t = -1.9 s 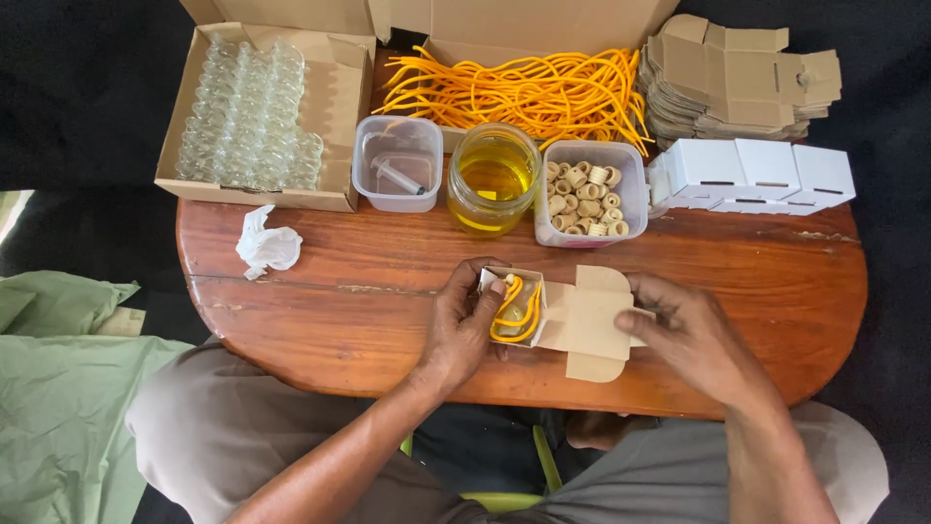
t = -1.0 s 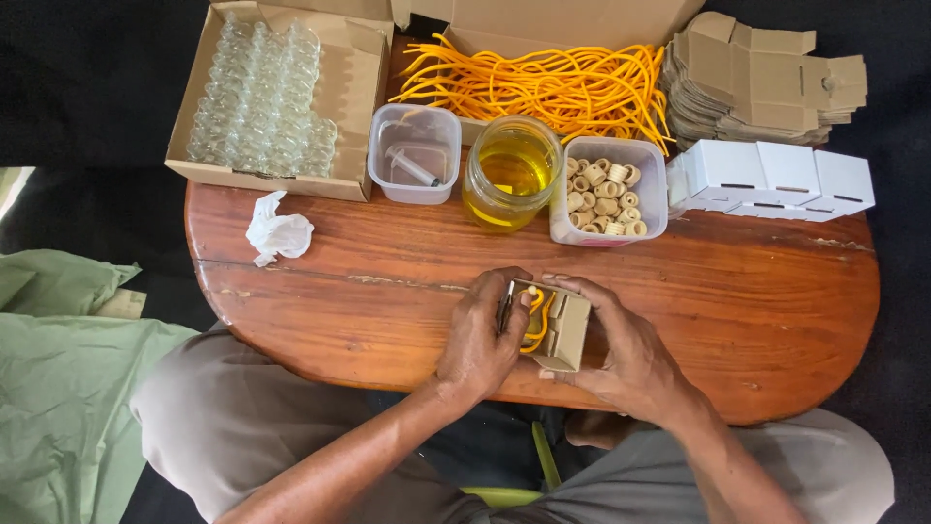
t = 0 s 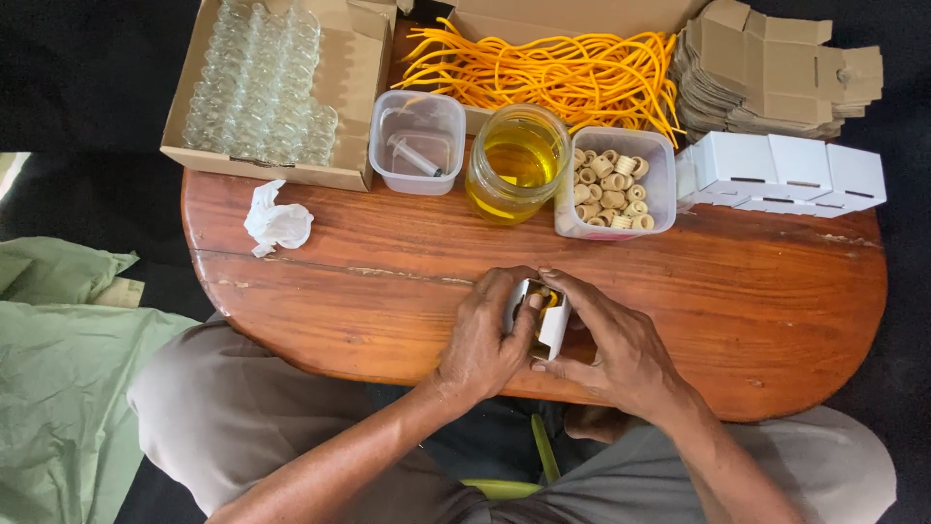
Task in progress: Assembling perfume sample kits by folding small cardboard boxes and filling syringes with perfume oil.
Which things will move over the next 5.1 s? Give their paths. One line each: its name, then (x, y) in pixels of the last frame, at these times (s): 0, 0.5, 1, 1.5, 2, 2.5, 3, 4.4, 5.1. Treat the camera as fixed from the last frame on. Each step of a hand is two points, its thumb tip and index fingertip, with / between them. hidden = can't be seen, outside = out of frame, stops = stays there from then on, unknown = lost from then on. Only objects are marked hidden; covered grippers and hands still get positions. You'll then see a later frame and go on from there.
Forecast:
left hand: (532, 299)/(537, 276) (526, 290)/(544, 265) (525, 293)/(539, 262) (512, 296)/(533, 271) (503, 299)/(543, 276) (493, 288)/(543, 279) (496, 290)/(540, 280) (540, 313)/(541, 289) (532, 294)/(540, 290)
right hand: (541, 357)/(547, 274) (533, 359)/(546, 268) (528, 358)/(556, 260) (513, 366)/(550, 279) (511, 368)/(536, 290) (511, 368)/(537, 298) (513, 371)/(535, 304) (544, 311)/(536, 275) (557, 305)/(536, 269)

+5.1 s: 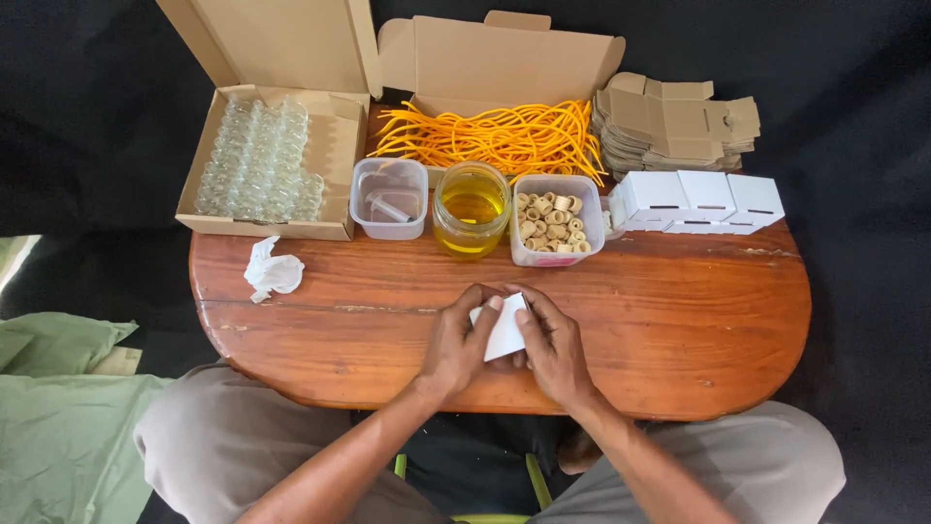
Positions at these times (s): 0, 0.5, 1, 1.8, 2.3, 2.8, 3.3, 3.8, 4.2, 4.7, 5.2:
small white cardboard box: (500, 326) (500, 315) (494, 329) (508, 320) (516, 315) (522, 319) (511, 306) (519, 304) (511, 301) (519, 298) (500, 314)
left hand: (498, 305)/(506, 304) (474, 299)/(489, 270) (479, 284)/(499, 300) (504, 313)/(501, 300) (538, 347)/(501, 276) (530, 351)/(513, 290) (516, 315)/(502, 276) (516, 323)/(504, 286) (517, 324)/(498, 271) (462, 307)/(472, 255) (498, 337)/(474, 279)
right hand: (520, 313)/(501, 286) (466, 366)/(505, 276) (473, 366)/(491, 278) (542, 305)/(510, 286) (529, 302)/(513, 279) (531, 303)/(521, 297) (527, 345)/(517, 259) (518, 318)/(524, 287) (512, 308)/(519, 267) (513, 321)/(531, 274) (510, 336)/(523, 276)

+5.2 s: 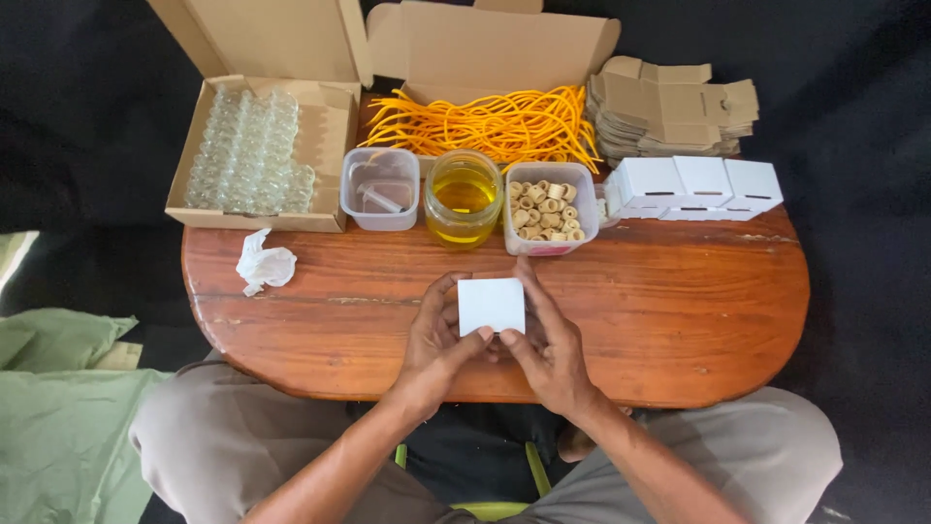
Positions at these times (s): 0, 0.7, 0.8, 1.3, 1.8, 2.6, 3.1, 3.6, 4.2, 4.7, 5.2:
small white cardboard box: (492, 307) (665, 273) (684, 270) (885, 226) (827, 196) (812, 189) (803, 187) (789, 208) stops
left hand: (490, 330)/(466, 272) (638, 294)/(614, 241) (657, 291)/(630, 238) (812, 273)/(811, 227) (829, 273)/(807, 221) (800, 263)/(786, 216) (783, 262)/(776, 215) (744, 310)/(762, 294) (514, 341)/(526, 328) (495, 328)/(518, 319) (499, 325)/(513, 315)
right hand: (501, 329)/(514, 268) (681, 294)/(693, 245) (704, 288)/(717, 246) (914, 236)/(919, 219) (854, 202)/(857, 198) (816, 198)/(813, 197) (805, 202)/(807, 198) (839, 215)/(839, 217) (648, 280)/(643, 249) (601, 220)/(589, 192) (522, 144)/(505, 122)

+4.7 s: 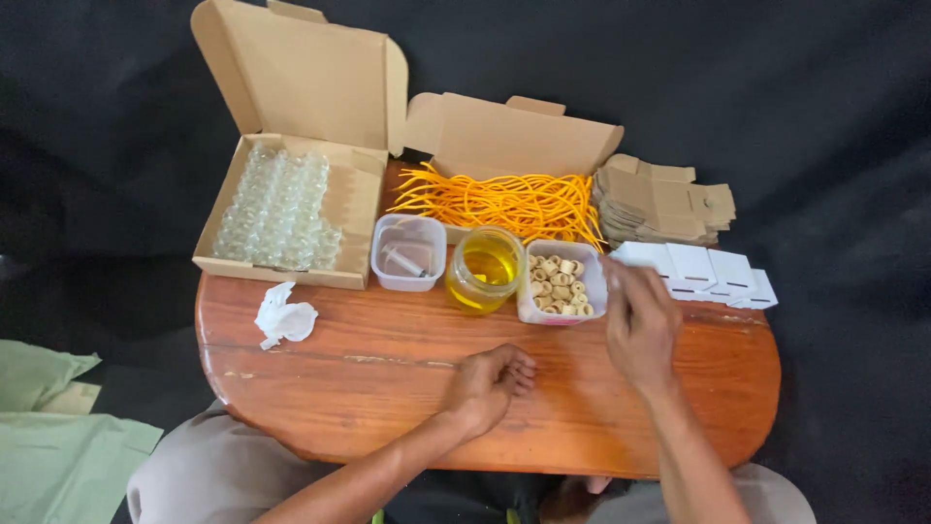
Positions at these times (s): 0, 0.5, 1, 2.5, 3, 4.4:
small clear glass bottle: hidden hidden hidden (328, 219) (344, 231) (339, 232)
left hand: (509, 378)/(531, 370) (511, 375)/(524, 366) (510, 382)/(527, 375) (309, 258)/(305, 233) (351, 249)/(345, 222) (338, 248)/(333, 235)
right hand: (612, 284)/(603, 260) (548, 219)/(534, 200) (494, 206)/(484, 191) (338, 209)/(339, 215) (355, 227)/(359, 230) (391, 222)/(386, 204)

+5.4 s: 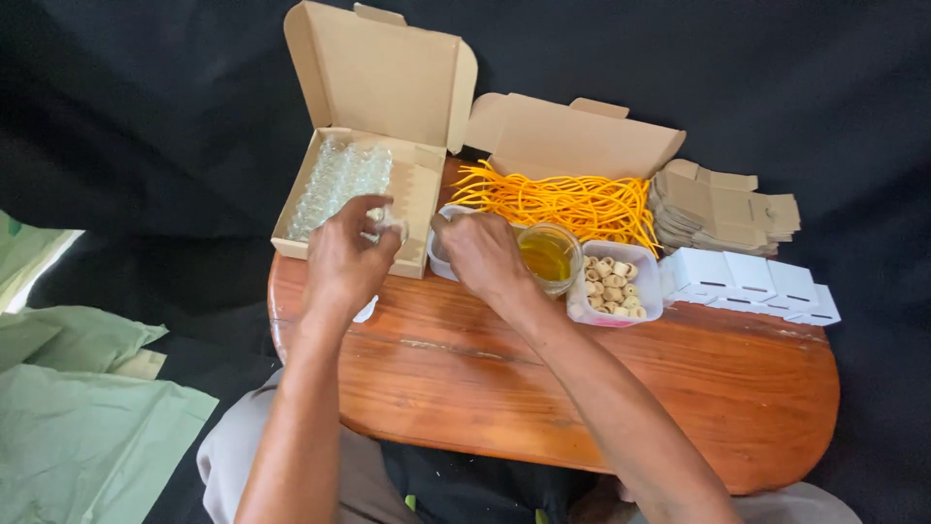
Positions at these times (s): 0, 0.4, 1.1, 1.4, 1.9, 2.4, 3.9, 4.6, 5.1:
crumpled white tissue: (365, 309) (365, 309) (468, 351) (548, 370) (585, 381) (591, 380) (588, 358) (584, 364) (580, 360)
small clear glass bottle: (387, 224) (342, 264) (435, 311) (523, 357) (565, 372) (560, 373) (568, 366) (575, 355) (579, 353)
left hand: (390, 235)/(384, 207) (341, 274)/(341, 253) (435, 319)/(453, 289) (520, 367)/(534, 327) (556, 390)/(580, 345) (562, 363)/(566, 344) (561, 352)/(556, 348) (580, 368)/(565, 349) (569, 360)/(566, 350)
right hand: (455, 233)/(448, 232) (452, 242)/(437, 234) (483, 367)/(472, 356) (548, 381)/(553, 357) (577, 381)/(579, 374) (584, 368)/(583, 372) (600, 357)/(577, 346) (572, 365)/(575, 343) (577, 364)/(578, 344)

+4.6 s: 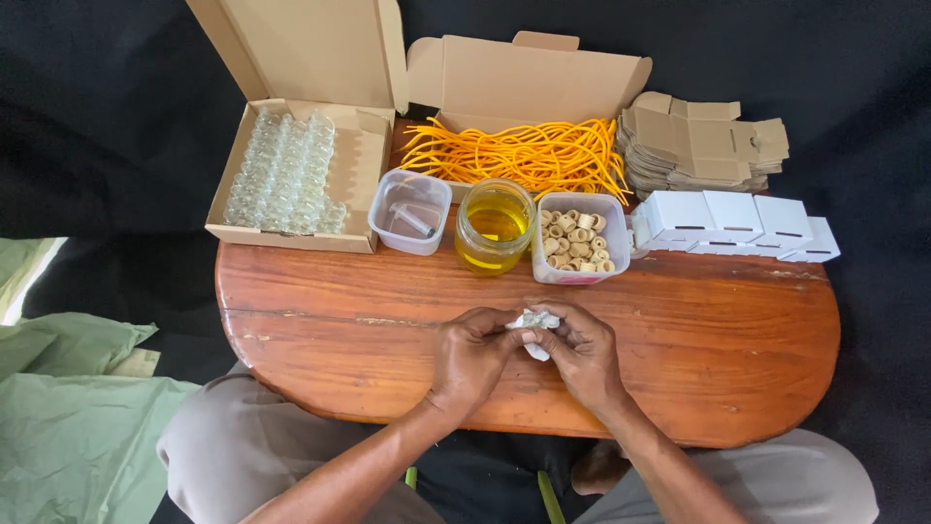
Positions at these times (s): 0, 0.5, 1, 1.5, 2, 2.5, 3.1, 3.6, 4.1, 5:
crumpled white tissue: (535, 330) (534, 326) (533, 324) (527, 310) (522, 331) (521, 324) (525, 316) (505, 295) (526, 292) (521, 295)
left hand: (539, 334)/(524, 315) (528, 327)/(525, 316) (519, 320)/(516, 318) (524, 328)/(533, 330) (525, 328)/(520, 324) (514, 315)/(521, 306) (513, 317)/(519, 302) (499, 304)/(500, 294) (519, 325)/(538, 319) (512, 315)/(523, 310)
right hand: (530, 332)/(532, 307) (538, 329)/(538, 308) (543, 322)/(543, 308) (543, 324)/(550, 313) (543, 319)/(552, 305) (531, 334)/(532, 314) (518, 336)/(531, 304) (515, 340)/(523, 307) (530, 340)/(546, 302) (528, 336)/(536, 311)

